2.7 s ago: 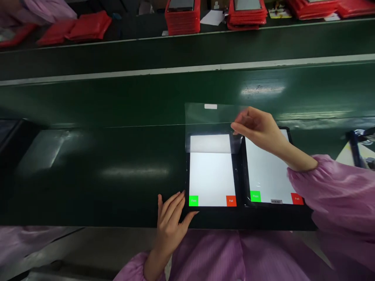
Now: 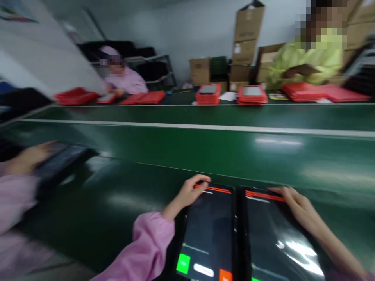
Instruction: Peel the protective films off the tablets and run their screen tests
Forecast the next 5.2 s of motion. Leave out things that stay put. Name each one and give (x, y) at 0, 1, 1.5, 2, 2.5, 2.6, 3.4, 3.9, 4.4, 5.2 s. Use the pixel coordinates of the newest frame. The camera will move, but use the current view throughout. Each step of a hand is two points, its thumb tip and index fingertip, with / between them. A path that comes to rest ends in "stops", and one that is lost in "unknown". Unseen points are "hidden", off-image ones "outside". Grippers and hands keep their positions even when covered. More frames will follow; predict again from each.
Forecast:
black tablet: (278, 238) hidden hidden (268, 253) (268, 253) (268, 253) (268, 253) (268, 253) (268, 253) (271, 254)
left hand: (209, 182)/(209, 180) (214, 188)/(216, 174) (214, 185)/(217, 178) (179, 231)/(183, 214) (170, 244)/(165, 218) (169, 238)/(167, 218) (185, 241)/(189, 187) (190, 206)/(193, 203) (195, 197)/(198, 187) (190, 185)/(192, 176)

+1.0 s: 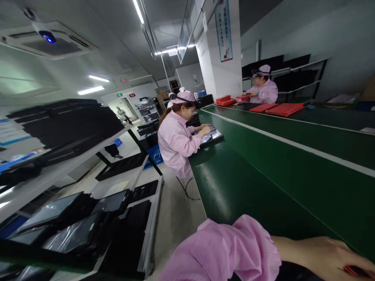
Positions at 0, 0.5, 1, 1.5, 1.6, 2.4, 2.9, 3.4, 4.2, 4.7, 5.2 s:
left hand: outside outside (282, 275)/(286, 259) (270, 275)/(256, 234) (273, 269)/(259, 236) outside/(308, 238) (306, 265)/(305, 264) (319, 265)/(322, 254) (315, 240)/(316, 229) (350, 259)/(328, 235) (354, 278)/(327, 240)

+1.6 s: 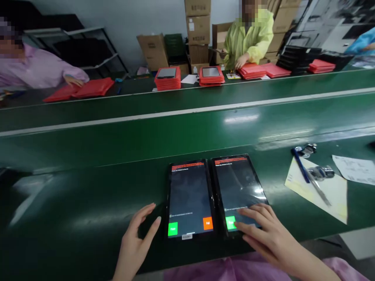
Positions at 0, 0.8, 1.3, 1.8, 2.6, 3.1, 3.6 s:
left hand: (159, 221)/(153, 209) (175, 218)/(169, 174) (174, 189)/(177, 187) (178, 180)/(178, 172) (170, 171)/(170, 164) (178, 165)/(175, 161) (182, 171)/(176, 163)
right hand: (246, 234)/(237, 226) (227, 170)/(224, 163) (227, 179)/(225, 174) (223, 170)/(220, 167) (243, 157)/(240, 150) (246, 154)/(242, 149) (248, 166)/(244, 149)

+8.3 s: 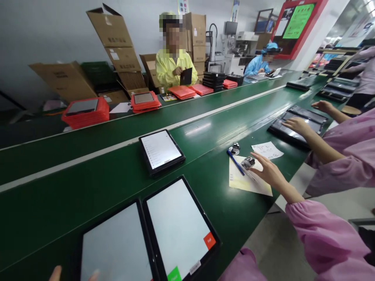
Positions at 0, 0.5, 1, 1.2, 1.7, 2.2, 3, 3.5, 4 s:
clear protective film: (179, 228) (179, 228) (179, 228) (179, 228) (182, 220) (180, 244) (171, 181) stops
black tablet: (179, 228) (179, 228) (187, 218) stops
right hand: (248, 167)/(248, 156) (220, 178)/(220, 166) (190, 191)/(193, 174) (183, 175)/(184, 171) (196, 275)/outside (217, 236)/(207, 256) (177, 167)/(183, 166) stops

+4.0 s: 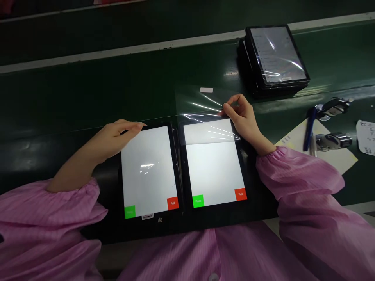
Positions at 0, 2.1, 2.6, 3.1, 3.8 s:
clear protective film: (206, 116) (211, 164) stops
clear protective film: (149, 170) hidden hidden (147, 180) (151, 134)
right hand: (223, 105)/(229, 105) (226, 184)/(218, 180) unknown

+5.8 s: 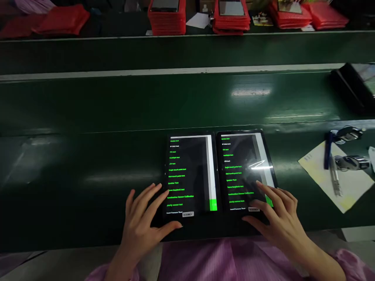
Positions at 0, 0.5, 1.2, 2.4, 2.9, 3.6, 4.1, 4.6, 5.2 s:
left hand: (180, 220)/(166, 196) (180, 224)/(169, 195) (171, 169)/(159, 150) unknown
right hand: (246, 213)/(253, 204) (267, 204)/(267, 177) (271, 163)/(268, 142) (254, 120)/(248, 121) (257, 120)/(251, 123) (265, 190)/(257, 185) (253, 192)/(243, 187) (245, 166)/(237, 159) (241, 162)/(234, 159)

